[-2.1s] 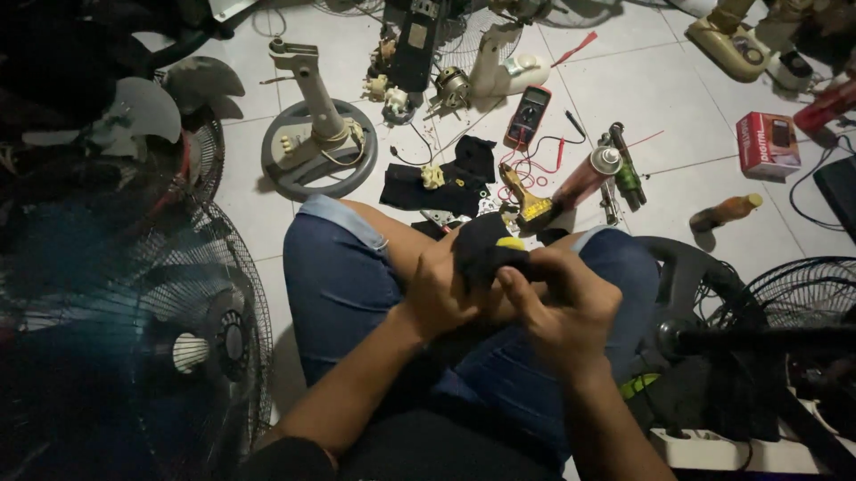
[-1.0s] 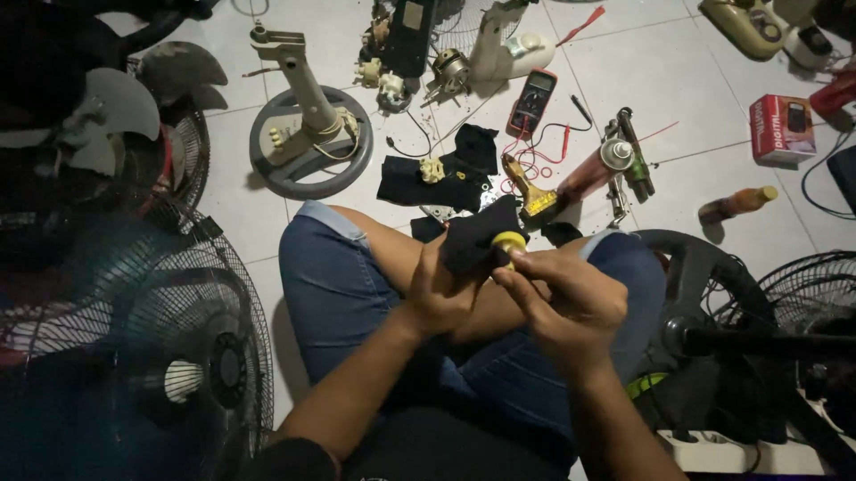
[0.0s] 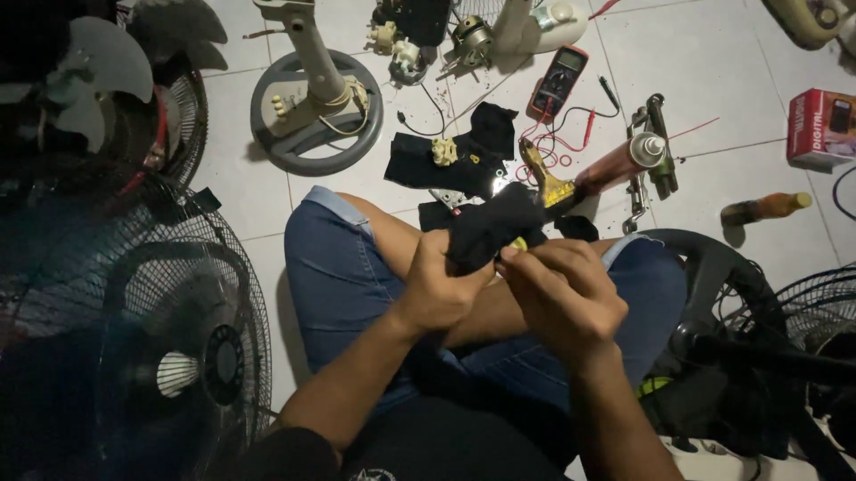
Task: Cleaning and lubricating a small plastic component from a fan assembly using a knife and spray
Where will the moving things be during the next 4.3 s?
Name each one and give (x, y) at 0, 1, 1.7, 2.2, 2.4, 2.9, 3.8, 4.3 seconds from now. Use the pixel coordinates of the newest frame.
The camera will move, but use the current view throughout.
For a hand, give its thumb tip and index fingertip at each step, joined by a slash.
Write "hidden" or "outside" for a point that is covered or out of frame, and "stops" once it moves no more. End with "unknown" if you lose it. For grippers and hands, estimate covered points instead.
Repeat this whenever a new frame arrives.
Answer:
small yellow plastic gear with shaft: (518, 246) (506, 230) (517, 242) (512, 240) (501, 234) (426, 186) (414, 186) (436, 200)
black wiping cloth: (492, 227) (471, 227) (464, 218) (472, 223) (476, 217) (454, 182) (451, 194) (462, 209)
left hand: (492, 249)/(477, 273) (490, 237)/(480, 254) (475, 223)/(477, 221) (499, 265)/(503, 246) (492, 246)/(486, 246) (411, 187)/(423, 171) (395, 183)/(408, 171) (415, 202)/(430, 185)
right hand: (512, 251)/(507, 252) (504, 240)/(497, 236) (519, 252)/(536, 240) (519, 248)/(530, 233) (505, 228)/(523, 224) (502, 190)/(504, 192) (527, 239)/(536, 235) (497, 218)/(497, 201)

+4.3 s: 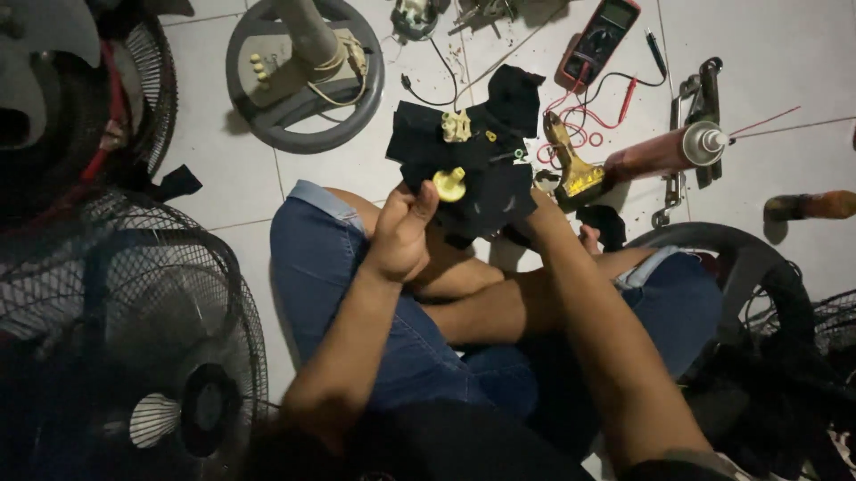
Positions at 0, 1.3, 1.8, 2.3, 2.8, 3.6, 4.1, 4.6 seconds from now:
small yellow plastic gear with shaft: (449, 184) (496, 266) (498, 265) (511, 283) (509, 284) (520, 283) (526, 285) (515, 288)
black wiping cloth: (479, 196) (516, 264) (521, 265) (527, 287) stops
red-handled knife: hidden (683, 289) (697, 313) (713, 279) (705, 272) (698, 386) (702, 374) (703, 319)
left hand: (424, 187)/(442, 166) (475, 234)/(485, 260) (475, 238)/(482, 253) (490, 256)/(494, 267) (488, 252)/(495, 264) (501, 246)/(499, 297) (506, 251)/(502, 297) (492, 254)/(497, 287)
right hand: (509, 181)/(510, 160) (631, 278)/(714, 259) (628, 304)/(742, 261) (645, 284)/(712, 257) (659, 274)/(714, 249) (628, 372)/(728, 363) (619, 340)/(723, 342) (653, 308)/(737, 284)

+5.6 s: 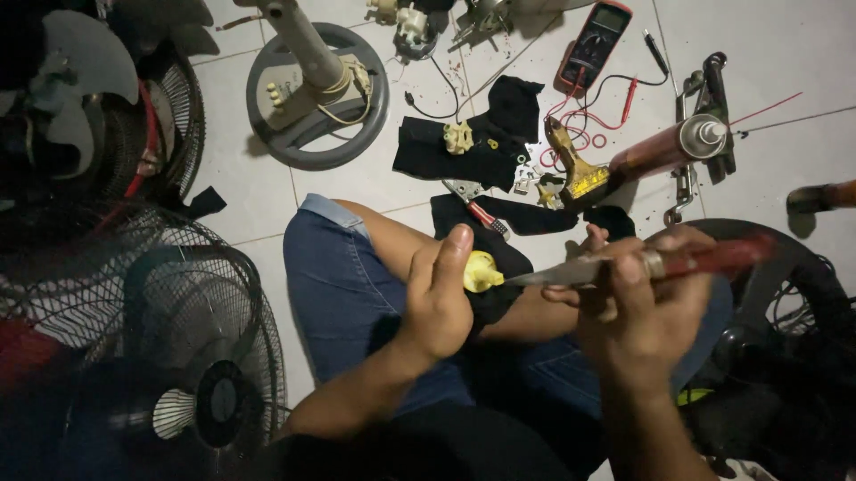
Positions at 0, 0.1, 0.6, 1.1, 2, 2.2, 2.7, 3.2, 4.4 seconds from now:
small yellow plastic gear with shaft: (481, 273) (482, 273) (479, 273) (482, 279) (491, 286) (493, 277) (419, 172) (419, 171) (425, 177)
black wiping cloth: (500, 281) (500, 281) (497, 279) (503, 289) (507, 294) (509, 292) (446, 209) (443, 214) (447, 217)
red-handled knife: (645, 266) (651, 281) (653, 327) (643, 293) (635, 273) (597, 254) (624, 119) (533, 153) (533, 182)
left hand: (456, 244)/(472, 253) (456, 239)/(478, 262) (455, 251)/(464, 249) (457, 254)/(472, 255) (470, 255)/(481, 264) (474, 244)/(479, 257) (404, 153)/(422, 168) (403, 156)/(422, 172) (410, 163)/(431, 181)
right hand: (629, 263)/(658, 235) (621, 276)/(665, 258) (608, 301)/(691, 293) (608, 284)/(650, 267) (606, 278)/(641, 247) (599, 254)/(608, 229) (597, 103)/(630, 112) (518, 143)/(514, 132) (530, 177)/(522, 166)

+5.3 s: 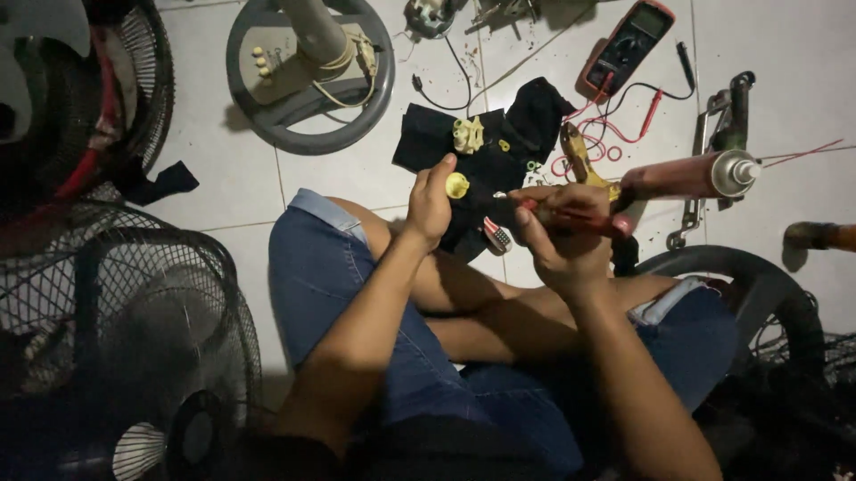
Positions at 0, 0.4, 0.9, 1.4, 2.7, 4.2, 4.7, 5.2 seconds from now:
red-handled knife: (559, 212) (538, 218) (523, 225) (508, 237) (554, 180) (590, 147) (570, 153) (566, 160)
left hand: (452, 158)/(461, 183) (455, 159)/(462, 187) (464, 159)/(461, 184) (462, 167)/(461, 205) (459, 168)/(456, 208) (431, 163)/(441, 169) (440, 160)/(444, 181) (437, 157)/(444, 181)
right hand: (514, 210)/(548, 208) (497, 210)/(521, 210) (511, 230)/(516, 218) (500, 237)/(486, 230) (524, 190)/(549, 172) (573, 130)/(585, 124) (554, 146)/(555, 133) (549, 150)/(557, 140)

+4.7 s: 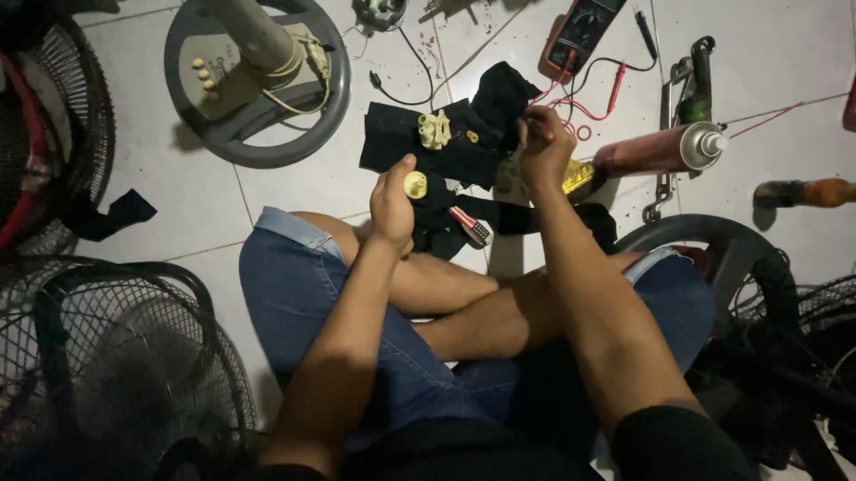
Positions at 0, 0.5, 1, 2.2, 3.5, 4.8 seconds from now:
small yellow plastic gear with shaft: (416, 184) (415, 180) (424, 181) (436, 172) (461, 258) outside
black wiping cloth: (436, 220) (436, 216) (440, 219) (442, 210) (462, 296) outside
red-handled knife: (539, 132) (535, 141) (583, 149) (515, 204) (638, 436) outside
left hand: (406, 155)/(413, 176) (403, 152)/(413, 176) (419, 150)/(426, 170) (425, 151)/(447, 162) (430, 239)/(476, 227) outside
right hand: (522, 126)/(522, 113) (517, 131)/(524, 121) (525, 148)/(571, 123) (474, 193)/(491, 195) (586, 402)/(622, 435) outside

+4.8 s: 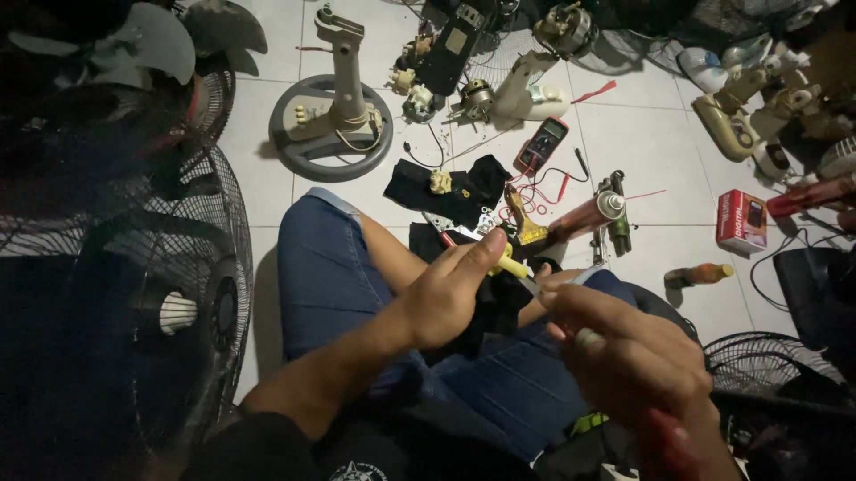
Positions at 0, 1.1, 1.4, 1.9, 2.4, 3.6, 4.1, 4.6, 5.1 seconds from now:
small yellow plastic gear with shaft: (508, 262) (513, 293) (500, 288) (495, 283) (498, 275) (493, 279) (497, 272) (495, 281) (490, 288)
black wiping cloth: (495, 301) (496, 339) (491, 331) (488, 317) (492, 307) (486, 311) (490, 303) (486, 306) (485, 314)
red-handled knife: (609, 363) (623, 251) (602, 259) (637, 322) (634, 318) (625, 312) (616, 316) (578, 274) (592, 257)
left hand: (491, 234)/(499, 287) (497, 261)/(541, 309) (485, 269)/(518, 281) (478, 287)/(491, 254) (482, 284)/(490, 247) (473, 275)/(495, 247) (482, 264)/(501, 262) (489, 249)/(536, 267) (470, 260)/(501, 262)
right hand: (557, 326)/(592, 324) (601, 263)/(630, 228) (604, 262)/(615, 227) (611, 308)/(697, 308) (613, 303)/(673, 301) (606, 289)/(678, 293) (577, 305)/(607, 288) (567, 270)/(622, 236) (589, 255)/(601, 232)

